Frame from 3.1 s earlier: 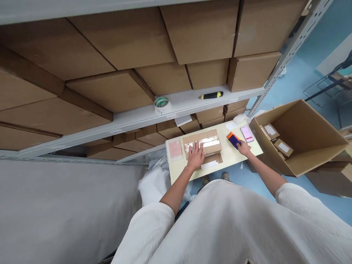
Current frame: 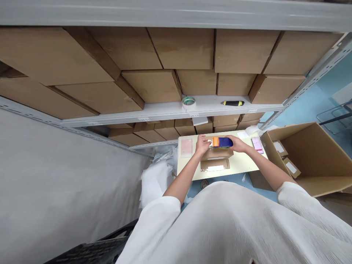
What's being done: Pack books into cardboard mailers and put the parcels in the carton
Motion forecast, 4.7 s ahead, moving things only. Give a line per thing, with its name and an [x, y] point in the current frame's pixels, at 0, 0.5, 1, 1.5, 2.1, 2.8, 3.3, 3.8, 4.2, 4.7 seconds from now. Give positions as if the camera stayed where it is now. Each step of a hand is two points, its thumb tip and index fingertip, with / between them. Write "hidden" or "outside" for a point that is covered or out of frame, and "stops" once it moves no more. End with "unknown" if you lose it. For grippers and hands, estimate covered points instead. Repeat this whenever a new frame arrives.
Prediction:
orange and blue tape dispenser: [222, 142] [218, 143] [218, 140] [214, 142] [214, 142] [223, 142] [250, 141] [242, 142] [239, 143] [244, 144]
left hand: [211, 142]/[206, 137] [210, 142]/[204, 137] [192, 146]/[187, 142] [197, 147]/[192, 144] [201, 147]/[200, 140] [211, 152]/[204, 138] [210, 152]/[204, 139] stops
right hand: [230, 148]/[224, 139] [228, 148]/[223, 141] [229, 144]/[227, 140] [227, 144]/[225, 140] [227, 145]/[225, 140] [235, 145]/[230, 140] [259, 145]/[255, 141] [248, 147]/[242, 141] [239, 149]/[237, 142] [243, 146]/[249, 146]

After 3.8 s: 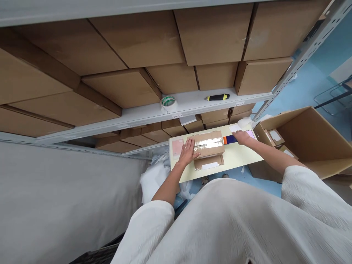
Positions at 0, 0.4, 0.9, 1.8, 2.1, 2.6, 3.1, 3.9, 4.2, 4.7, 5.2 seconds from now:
orange and blue tape dispenser: [230, 139] [228, 140] [235, 140] [240, 147] stops
small cardboard mailer box: [208, 147] [208, 147] [208, 147] [208, 147] [207, 147] [206, 141] [207, 143] [203, 140] [203, 141] stops
left hand: [201, 152]/[195, 139] [202, 152]/[196, 140] [202, 152]/[196, 140] [203, 143]/[195, 134] [196, 141]/[190, 135] [189, 134]/[187, 131] [193, 153]/[187, 146] [179, 140]/[177, 136] [182, 144]/[183, 143] [193, 146]/[201, 138] [194, 155]/[191, 143]
right hand: [239, 142]/[234, 136] [231, 145]/[229, 138] [235, 141]/[241, 140] [214, 138]/[220, 129] [214, 138]/[220, 128] [218, 128]/[222, 124] [222, 144]/[224, 143] [223, 134]/[224, 129] [225, 137]/[223, 137] [212, 137]/[208, 137] [215, 144]/[217, 139]

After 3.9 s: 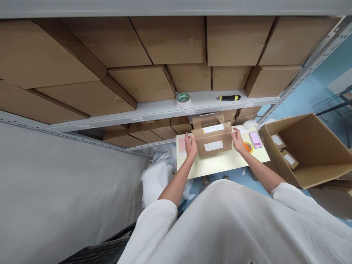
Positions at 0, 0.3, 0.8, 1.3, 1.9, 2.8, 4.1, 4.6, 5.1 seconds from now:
small cardboard mailer box: [212, 137] [212, 138] [212, 139] [210, 139] [210, 140] [210, 141] [210, 142] [213, 144] [212, 139]
pink book in white foam wrap: [183, 145] [183, 145] [183, 145] [183, 145] [183, 145] [184, 145] [182, 144] [201, 128] [210, 144]
left hand: [190, 136]/[187, 132] [192, 140]/[192, 140] [203, 142]/[211, 136] [203, 151]/[200, 139] [203, 156]/[199, 140] [180, 145]/[176, 143] [180, 147]/[177, 146] [192, 135]/[190, 132] [200, 135]/[205, 131]
right hand: [232, 132]/[233, 128] [234, 136]/[231, 136] [222, 135]/[218, 135] [224, 142]/[225, 137] [225, 150]/[218, 129] [225, 150]/[217, 131] [225, 151]/[218, 132] [224, 151]/[217, 131] [228, 140]/[228, 126]

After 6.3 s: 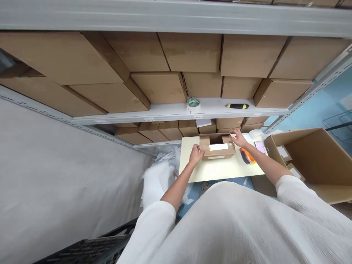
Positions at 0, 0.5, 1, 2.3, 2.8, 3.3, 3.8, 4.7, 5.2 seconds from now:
orange and blue tape dispenser: [247, 155] [247, 155] [247, 155] [247, 148] [225, 139] [228, 137] [230, 138] [227, 140] [225, 139]
left hand: [203, 149]/[199, 145] [204, 151]/[206, 144] [205, 151]/[206, 144] [204, 151]/[206, 143] [204, 152]/[207, 143] [203, 151]/[207, 144] [219, 136]/[216, 136] [216, 141]/[210, 135] [200, 142]/[194, 136]
right hand: [231, 138]/[229, 132] [226, 144]/[229, 142] [233, 142]/[234, 142] [250, 152]/[249, 150] [230, 136]/[227, 137] [231, 146]/[231, 138] [233, 147]/[231, 138] [231, 147]/[228, 138] [230, 145]/[229, 138]

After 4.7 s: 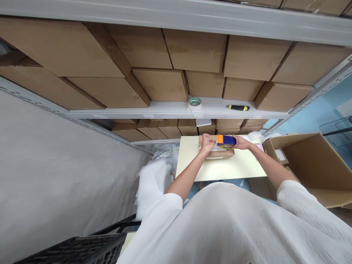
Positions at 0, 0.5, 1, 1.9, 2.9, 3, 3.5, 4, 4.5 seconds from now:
orange and blue tape dispenser: [227, 141] [224, 140] [221, 139] [217, 140] [223, 140] [228, 139] [249, 141] [246, 143] [238, 144]
left hand: [216, 142]/[209, 135] [199, 141]/[193, 136] [194, 144]/[188, 140] [198, 147]/[195, 146] [206, 152]/[204, 138] stops
right hand: [230, 148]/[227, 139] [229, 146]/[229, 139] [225, 145]/[226, 139] [225, 145]/[224, 139] [231, 144]/[228, 138] [236, 143]/[234, 138] [257, 146]/[255, 141] [253, 147]/[250, 143] [244, 147]/[240, 141]

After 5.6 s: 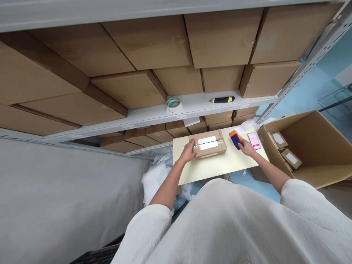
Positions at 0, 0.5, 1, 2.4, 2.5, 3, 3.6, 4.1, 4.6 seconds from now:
orange and blue tape dispenser: [237, 139] [197, 108] [193, 103] [191, 100] stops
white shipping label: [240, 131] [240, 131] [240, 131] [240, 131] [240, 131] [240, 131] [243, 126] stops
left hand: [197, 152]/[195, 138] [198, 152]/[195, 139] [197, 153]/[195, 139] [220, 145]/[221, 137] [228, 142]/[229, 135] [239, 138]/[240, 134] [242, 131]/[242, 128] [245, 128]/[243, 125] [244, 127]/[243, 125]
right hand: [239, 143]/[239, 143] [205, 115]/[200, 108] [200, 104]/[195, 99] [235, 140]/[235, 135] [240, 139]/[240, 135] [241, 133]/[238, 131] [248, 125]/[246, 121] [247, 123]/[244, 118] [244, 126]/[242, 120]

